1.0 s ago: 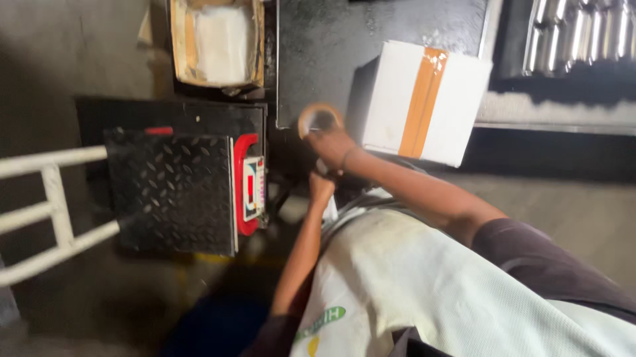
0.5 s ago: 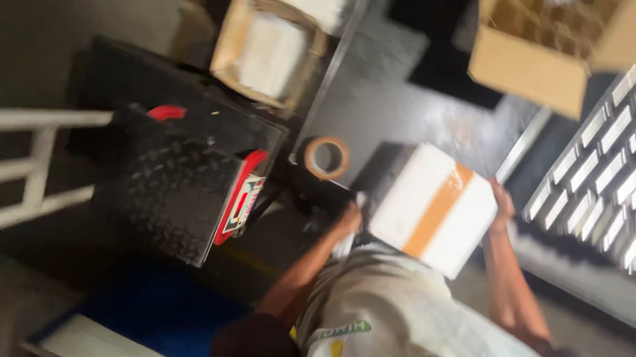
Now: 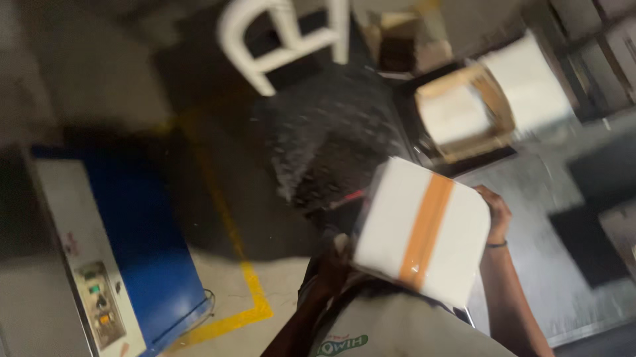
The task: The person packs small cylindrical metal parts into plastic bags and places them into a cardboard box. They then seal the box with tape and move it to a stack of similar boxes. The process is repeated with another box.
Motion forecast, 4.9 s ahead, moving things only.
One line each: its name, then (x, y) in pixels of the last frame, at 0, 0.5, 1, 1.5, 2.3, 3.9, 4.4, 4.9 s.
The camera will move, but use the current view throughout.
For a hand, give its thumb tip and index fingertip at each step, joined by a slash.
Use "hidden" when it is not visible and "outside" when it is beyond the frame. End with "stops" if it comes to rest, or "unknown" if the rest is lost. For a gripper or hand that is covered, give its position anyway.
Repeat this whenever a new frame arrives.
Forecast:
white cardboard box sealed with brown tape: (422, 230) (354, 144) (341, 144) (362, 180) outside outside outside outside
white utility knife: (340, 245) (293, 205) (270, 159) (313, 214) outside outside outside outside
left hand: (347, 247)/(349, 245) (298, 185)/(304, 191) (265, 130)/(273, 131) (326, 201)/(329, 197) outside outside outside outside
right hand: (487, 193)/(469, 192) (416, 120)/(412, 125) (403, 85)/(389, 89) (378, 98)/(357, 111) outside outside outside outside

